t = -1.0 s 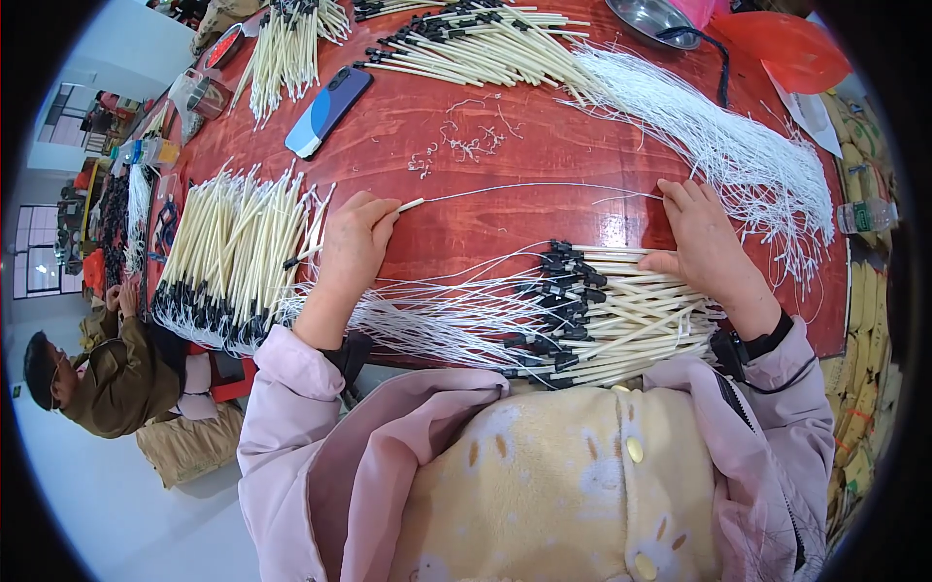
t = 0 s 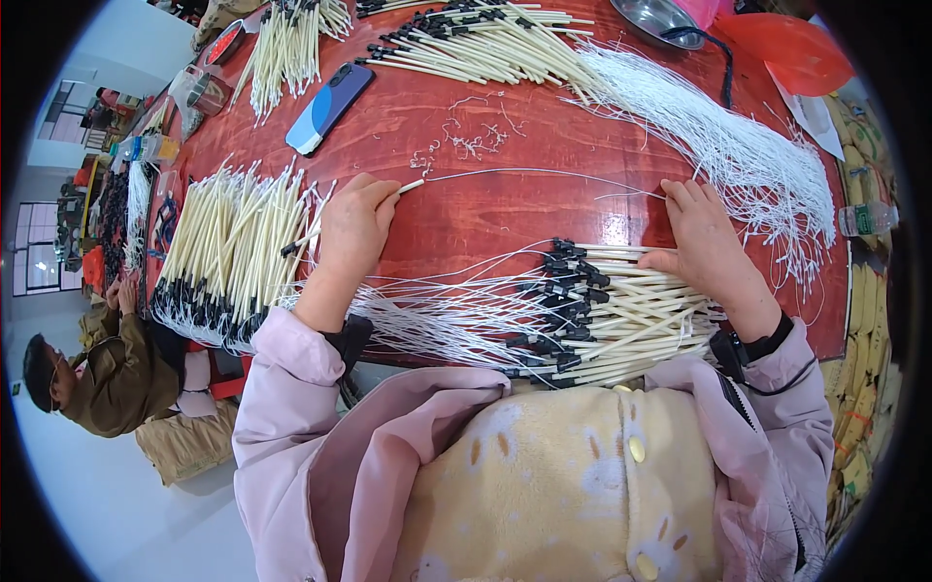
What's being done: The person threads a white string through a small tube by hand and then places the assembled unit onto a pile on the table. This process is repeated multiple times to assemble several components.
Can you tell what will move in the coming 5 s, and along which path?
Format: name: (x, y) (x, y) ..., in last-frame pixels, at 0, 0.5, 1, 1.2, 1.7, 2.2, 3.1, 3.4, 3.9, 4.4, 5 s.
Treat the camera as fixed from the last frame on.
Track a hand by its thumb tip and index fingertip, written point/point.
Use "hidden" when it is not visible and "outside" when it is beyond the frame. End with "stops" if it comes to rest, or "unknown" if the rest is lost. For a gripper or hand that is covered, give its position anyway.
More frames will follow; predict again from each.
cream tube with black tip: (354, 212) (361, 205) (450, 177) (453, 174) (430, 187) (424, 201) (415, 200) (413, 204) (421, 207) (420, 205) (518, 180)
white string: (542, 170) (547, 168) (601, 121) (606, 122) (596, 137) (593, 162) (577, 161) (549, 163) (544, 179) (574, 185) (604, 190)
left hand: (394, 195)/(395, 186) (405, 190)/(407, 183) (505, 169)/(504, 165) (531, 170)/(538, 157) (508, 183)/(527, 157) (513, 201)/(521, 168) (494, 200)/(493, 192) (494, 190)/(492, 179) (514, 188)/(519, 176) (468, 197)/(463, 187) (573, 189)/(575, 176)
right hand: (646, 265)/(673, 198) (646, 264)/(672, 196) (650, 266)/(673, 197) (652, 258)/(673, 197) (655, 255)/(671, 200) (655, 254)/(670, 199) (609, 225)/(602, 155) (578, 239)/(566, 160) (575, 239)/(556, 169) (629, 253)/(613, 177) (620, 262)/(609, 179)

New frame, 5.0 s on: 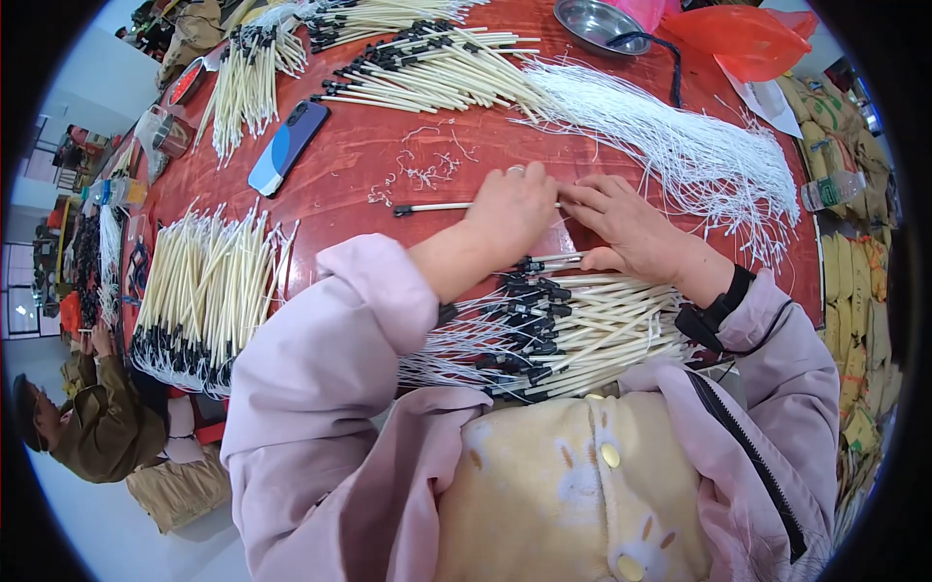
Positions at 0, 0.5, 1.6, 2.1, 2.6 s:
cream tube with black tip: (476, 205) (485, 197) (493, 202) (498, 202) (590, 255)
white string: (561, 205) hidden (581, 208) (478, 258) (400, 298)
left hand: (531, 208)/(532, 195) (554, 216)/(561, 189) (520, 209)/(518, 191) (417, 225)/(406, 222) (200, 318)/(194, 301)
right hand: (582, 275)/(565, 194) (577, 234)/(566, 186) (589, 247)/(586, 189) (548, 206)/(550, 197) (660, 278)/(672, 277)

